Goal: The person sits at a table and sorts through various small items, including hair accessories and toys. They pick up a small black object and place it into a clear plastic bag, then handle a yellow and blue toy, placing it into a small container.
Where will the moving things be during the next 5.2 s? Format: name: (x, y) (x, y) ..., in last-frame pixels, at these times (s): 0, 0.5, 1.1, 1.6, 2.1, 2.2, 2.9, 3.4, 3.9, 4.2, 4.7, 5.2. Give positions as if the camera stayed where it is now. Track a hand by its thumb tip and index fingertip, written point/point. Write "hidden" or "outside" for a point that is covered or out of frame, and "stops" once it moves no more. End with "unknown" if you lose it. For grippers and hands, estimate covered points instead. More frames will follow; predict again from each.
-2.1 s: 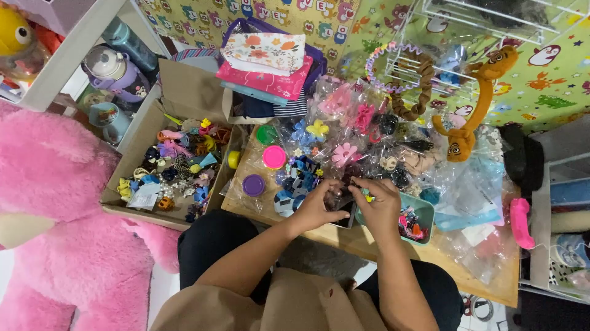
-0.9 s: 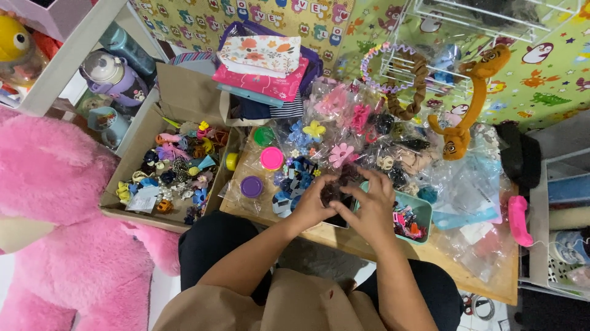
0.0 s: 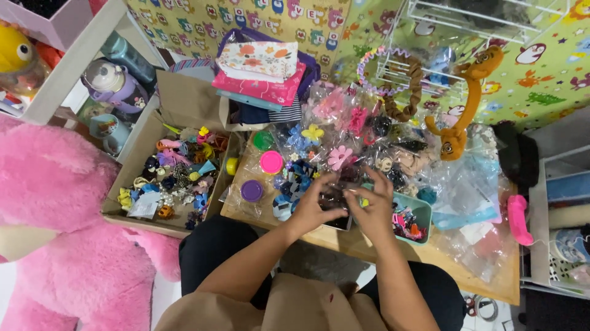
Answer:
small clear plastic bag of black hair accessories: (332, 198) (330, 194) (331, 195) (333, 194) (336, 191) (337, 191) (329, 193) (312, 185) (310, 185) stops
left hand: (346, 212)/(334, 173) (324, 179)/(333, 177) (325, 178)/(333, 177) (343, 219)/(333, 171) (336, 209)/(335, 175) (335, 209)/(334, 176) (329, 203)/(324, 178) (320, 194)/(312, 169) (317, 194)/(310, 169) (316, 195)/(308, 169) (315, 193)/(309, 167) (313, 196)/(305, 169)
right hand: (347, 193)/(348, 192) (338, 204)/(337, 196) (337, 203)/(334, 196) (344, 196)/(344, 194) (330, 203)/(328, 199) (330, 202)/(329, 198) (364, 189)/(365, 182) (323, 218)/(324, 207) (323, 212)/(323, 211) (328, 207)/(328, 209) (322, 207)/(327, 202) (319, 203)/(324, 201)

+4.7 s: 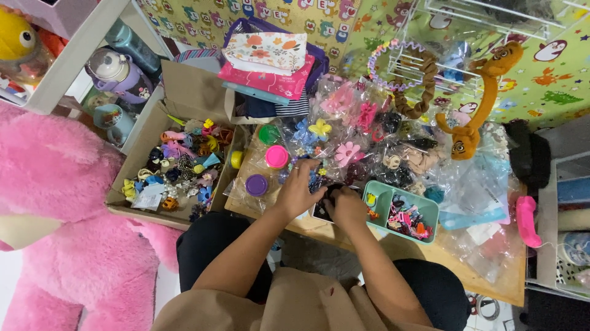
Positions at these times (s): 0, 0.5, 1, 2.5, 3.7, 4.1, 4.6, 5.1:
right hand: (327, 203)/(332, 198) (325, 199)/(330, 197) (338, 190)/(337, 190) (349, 214)/(350, 208) (332, 202)/(328, 199) (342, 202)/(340, 197) (345, 206)/(342, 194) (353, 201)/(350, 196)

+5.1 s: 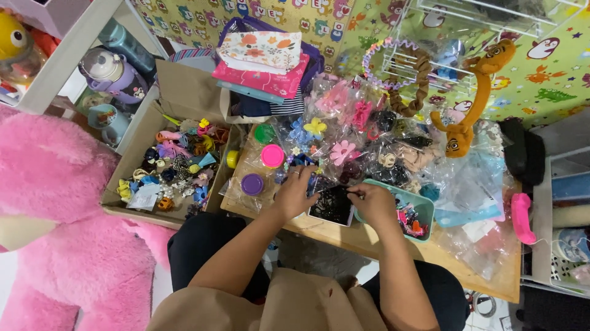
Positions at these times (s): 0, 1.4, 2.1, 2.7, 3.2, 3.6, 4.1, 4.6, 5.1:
small clear plastic bag of black hair accessories: (314, 184) (333, 194) (337, 196) (339, 194) stops
left hand: (315, 195)/(314, 168) (337, 205)/(335, 178) (343, 202)/(337, 174) (334, 185)/(339, 178) (328, 177)/(340, 177) (333, 177)/(344, 179) (340, 191)/(348, 177) (342, 204)/(347, 177) (343, 204)/(347, 177)
right hand: (350, 198)/(347, 193) (339, 195)/(338, 192) (333, 200)/(336, 195) (352, 189)/(350, 187) (352, 204)/(354, 195) (344, 210)/(343, 207) (346, 211)/(342, 199) (351, 205)/(349, 193) (350, 206)/(350, 197)

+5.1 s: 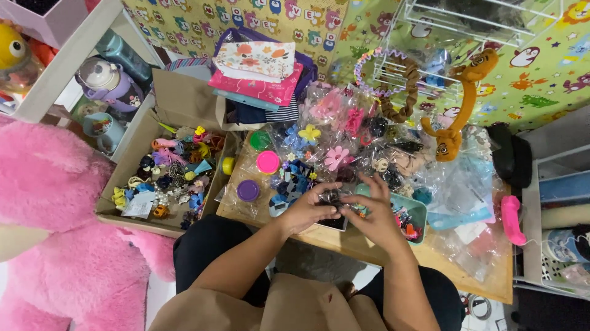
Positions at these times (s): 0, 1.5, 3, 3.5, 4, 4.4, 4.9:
small clear plastic bag of black hair accessories: (332, 199) (332, 198) (309, 182) (308, 182) (307, 182) (307, 181) (318, 189)
left hand: (336, 210)/(340, 183) (338, 222)/(332, 176) (317, 190)/(306, 169) (316, 192)/(306, 170) (314, 189)/(305, 169) (313, 191)/(304, 170) (319, 198)/(312, 177)
right hand: (343, 212)/(342, 203) (334, 206)/(334, 205) (319, 211)/(324, 198) (323, 206)/(323, 204) (323, 207)/(324, 203) (331, 206)/(333, 203) (350, 203)/(353, 200)

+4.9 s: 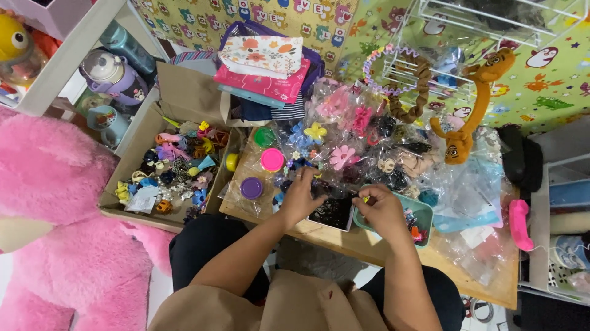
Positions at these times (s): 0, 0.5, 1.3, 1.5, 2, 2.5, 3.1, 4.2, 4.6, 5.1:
small clear plastic bag of black hair accessories: (323, 188) (333, 193) (336, 198) stops
left hand: (323, 197)/(317, 175) (332, 204)/(325, 182) (330, 186)/(340, 182) (334, 188)/(343, 187) (333, 187)/(342, 187) (338, 194)/(342, 182) (346, 207)/(347, 183) (341, 197)/(345, 185) (338, 188)/(341, 186) (337, 188)/(344, 184)
right hand: (355, 202)/(358, 200) (348, 198)/(354, 195) (351, 197)/(356, 193) (352, 201)/(355, 195) (352, 193)/(353, 190) (344, 203)/(347, 193) (345, 204)/(342, 194) (349, 204)/(348, 195) (345, 206)/(341, 194) (346, 206)/(344, 200)

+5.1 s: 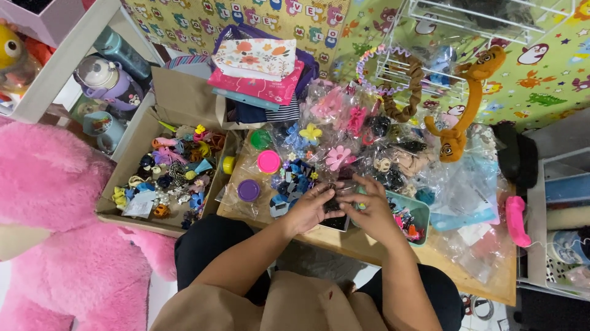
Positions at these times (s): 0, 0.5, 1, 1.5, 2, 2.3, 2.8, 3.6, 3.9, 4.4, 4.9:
small clear plastic bag of black hair accessories: (335, 200) (328, 189) (310, 177) (309, 177) (309, 178) (318, 185) (330, 196) (331, 201) (330, 199) (328, 198) (331, 202)
left hand: (334, 190)/(341, 186) (328, 188)/(327, 182) (316, 177)/(315, 170) (315, 177)/(314, 169) (311, 178)/(311, 170) (320, 186)/(322, 176) (328, 199)/(333, 187) (330, 198)/(337, 191) (329, 195)/(333, 192) (321, 182)/(330, 188) (317, 178)/(341, 193)
right hand: (343, 208)/(341, 202) (361, 188)/(359, 180) (331, 221)/(331, 213) (331, 212)/(328, 212) (340, 204)/(339, 198) (354, 194)/(355, 190) (358, 191)/(360, 185) (347, 195)/(347, 191) (347, 197)/(346, 193) (346, 200)/(348, 195) (331, 220)/(330, 211)

